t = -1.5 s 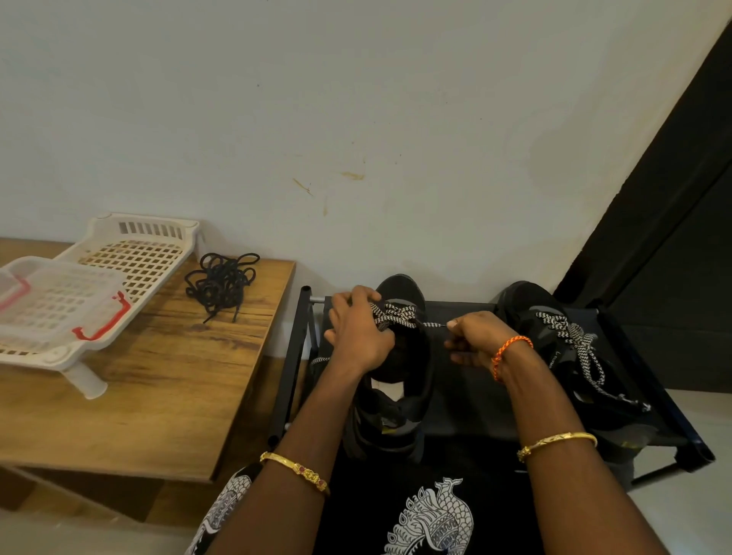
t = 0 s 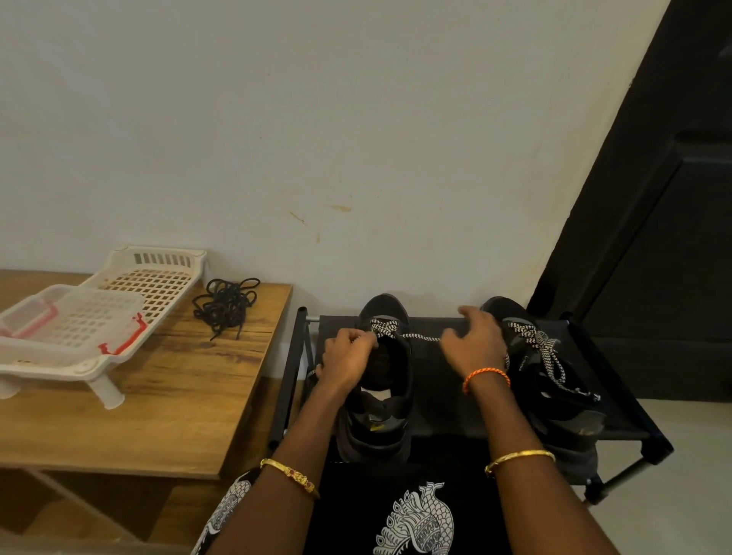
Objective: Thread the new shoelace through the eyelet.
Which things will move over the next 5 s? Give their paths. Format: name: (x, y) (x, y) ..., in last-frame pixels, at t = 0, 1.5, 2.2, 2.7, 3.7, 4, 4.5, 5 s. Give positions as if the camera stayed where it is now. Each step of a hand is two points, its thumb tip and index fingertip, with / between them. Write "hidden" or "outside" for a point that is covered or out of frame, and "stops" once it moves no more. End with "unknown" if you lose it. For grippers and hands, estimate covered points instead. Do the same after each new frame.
left hand: (382, 335)/(373, 341) (353, 323)/(356, 329) (381, 334)/(372, 330) (364, 330)/(368, 337) (359, 328)/(369, 336) (359, 331)/(364, 338) (286, 315)/(291, 316) (362, 331)/(367, 322)
right hand: (449, 332)/(454, 314) (442, 326)/(445, 322) (401, 318)/(396, 313) (388, 333)/(388, 335) (376, 341)/(374, 342) (369, 343)/(371, 338) (401, 357)/(426, 336) (399, 354)/(409, 343)

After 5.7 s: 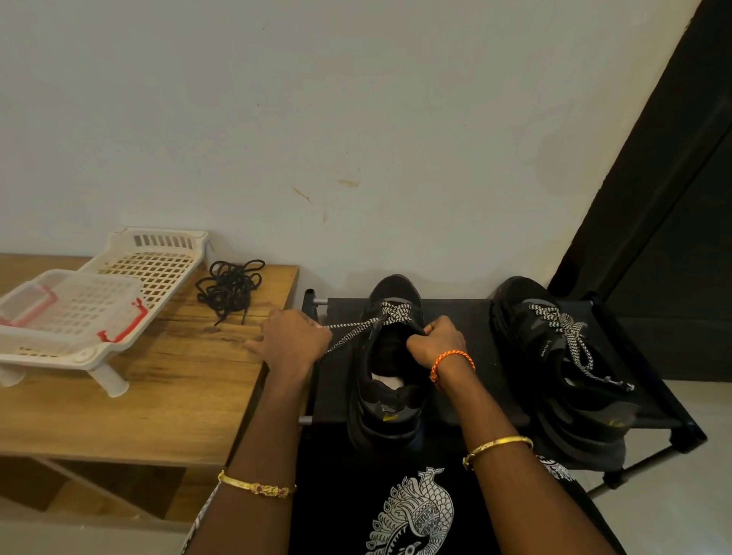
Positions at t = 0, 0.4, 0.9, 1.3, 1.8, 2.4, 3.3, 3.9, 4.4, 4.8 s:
left hand: (316, 325)/(315, 335) (362, 325)/(360, 300) (381, 286)/(400, 265) (333, 280)/(325, 274) (319, 295)/(315, 290) (320, 260)/(339, 285) (401, 316)/(402, 311) (407, 315)/(403, 316) (401, 320)/(397, 316) (406, 320)/(403, 318)
right hand: (412, 343)/(424, 331) (408, 344)/(418, 332) (388, 307)/(377, 294) (434, 291)/(432, 291) (443, 307)/(444, 300) (420, 301)/(427, 290) (412, 330)/(414, 328) stops

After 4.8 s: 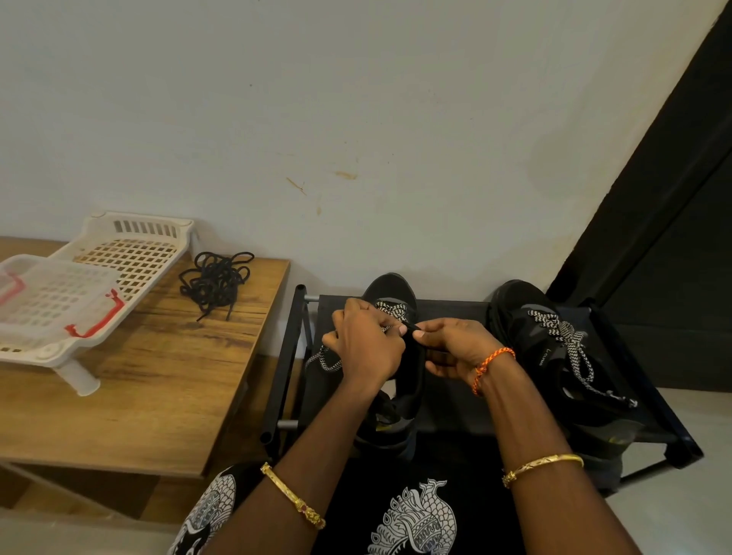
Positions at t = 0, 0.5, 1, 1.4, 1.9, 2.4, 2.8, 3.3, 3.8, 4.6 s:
black-and-white striped shoelace: (392, 312) (392, 318) (392, 321) (384, 322) (395, 318) (392, 317) (409, 321) (405, 328) (395, 318) (392, 317)
left hand: (401, 323)/(398, 321) (397, 333)/(400, 318) (376, 347)/(342, 313) (374, 351)/(327, 321) (385, 338)/(371, 319) (357, 314)/(355, 327) (394, 295)/(395, 295) (386, 345)/(393, 337) (383, 322)/(375, 310) (373, 327)/(371, 328)
right hand: (413, 334)/(412, 331) (420, 331)/(414, 329) (519, 330)/(517, 313) (420, 328)/(411, 328) (482, 325)/(485, 308) (426, 326)/(426, 341) (448, 304)/(443, 284) (463, 309)/(468, 291) (414, 320)/(417, 299) (441, 309)/(434, 307)

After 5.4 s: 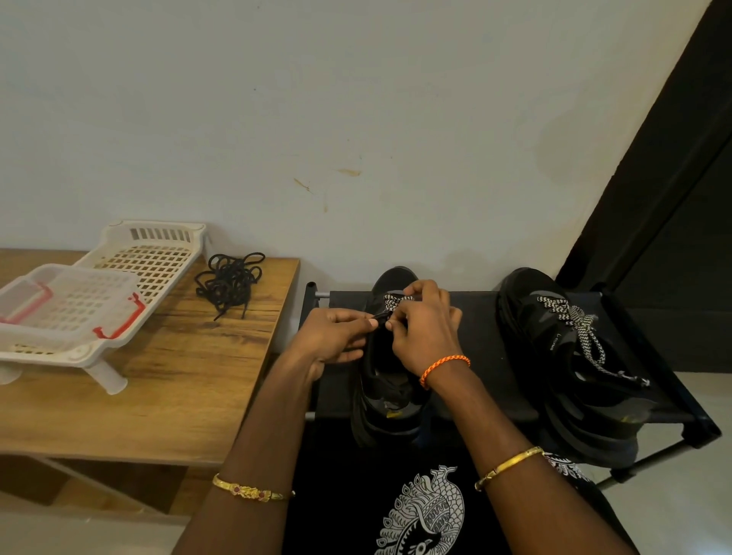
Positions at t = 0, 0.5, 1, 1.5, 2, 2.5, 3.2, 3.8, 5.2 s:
black-and-white striped shoelace: (395, 303) (394, 305) (397, 304) (396, 306) (393, 305) (395, 311) (392, 314) (401, 313) (383, 314)
left hand: (377, 320)/(376, 317) (376, 317)/(379, 317) (384, 328)/(383, 319) (382, 329)/(381, 318) (369, 318)/(375, 317) (374, 316)/(382, 316) (308, 309)/(310, 300) (371, 320)/(378, 306) (379, 285)/(398, 269)
right hand: (393, 320)/(394, 322) (394, 322)/(394, 325) (397, 321)/(397, 327) (392, 328)/(397, 331) (378, 323)/(381, 321) (386, 330)/(384, 326) (416, 355)/(443, 320) (413, 343)/(429, 318) (381, 306)/(379, 294)

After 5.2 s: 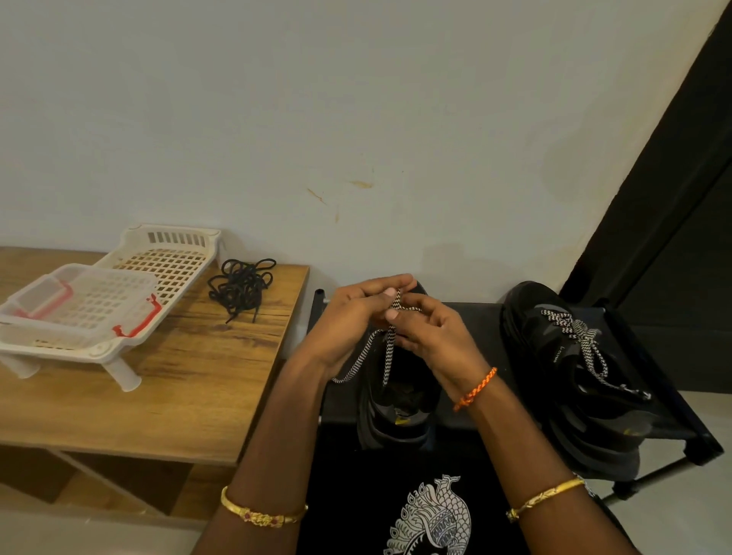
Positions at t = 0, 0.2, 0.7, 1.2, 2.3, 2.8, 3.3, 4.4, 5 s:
black-and-white striped shoelace: (392, 320) (398, 314) (402, 315) (410, 315) (415, 315) (410, 321) (410, 321) (407, 321) (418, 305)
left hand: (390, 293)/(408, 278) (370, 290)/(371, 279) (382, 298)/(372, 281) (408, 312)/(406, 318) (423, 328)/(420, 328) (394, 348)/(379, 304) (402, 345)/(380, 325) (377, 309)/(380, 331) (432, 188)/(444, 215)
right hand: (391, 313)/(389, 301) (424, 307)/(419, 306) (436, 308)/(435, 304) (423, 332)/(426, 331) (435, 333)/(432, 337) (484, 330)/(477, 326) (469, 316)/(463, 312) (444, 328)/(440, 332) (462, 214)/(451, 216)

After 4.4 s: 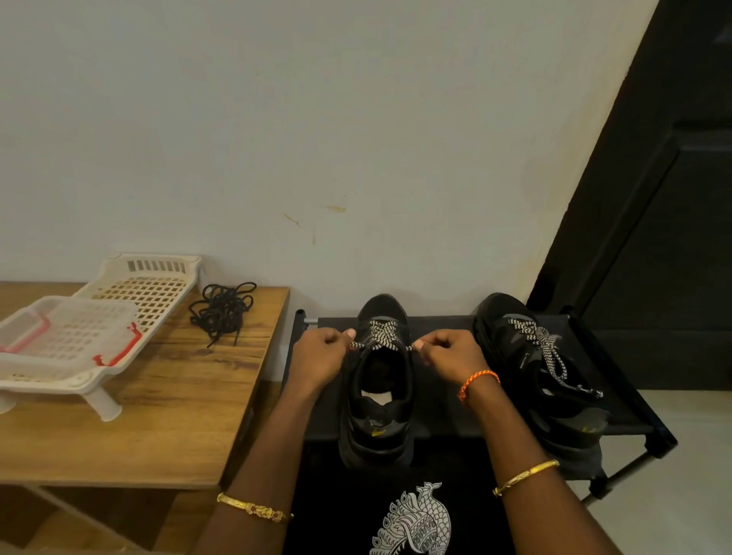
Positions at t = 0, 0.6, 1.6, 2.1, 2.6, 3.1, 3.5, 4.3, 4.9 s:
black-and-white striped shoelace: (382, 335) (386, 320) (388, 319) (391, 318) (392, 318) (389, 309) (388, 339) (389, 335) (387, 330)
left hand: (352, 325)/(356, 346) (394, 212)/(406, 237) (419, 244)/(434, 266) (411, 247)/(391, 266) (391, 249)/(394, 262) (361, 249)/(368, 270) (274, 357)/(263, 375) (368, 339)/(368, 348) (360, 321)/(374, 336)
right hand: (417, 340)/(413, 344) (422, 235)/(412, 237) (428, 235)/(432, 237) (402, 252)/(401, 257) (420, 251)/(413, 252) (430, 265)/(424, 267) (529, 359)/(526, 357) (400, 344)/(404, 353) (409, 324)/(409, 343)

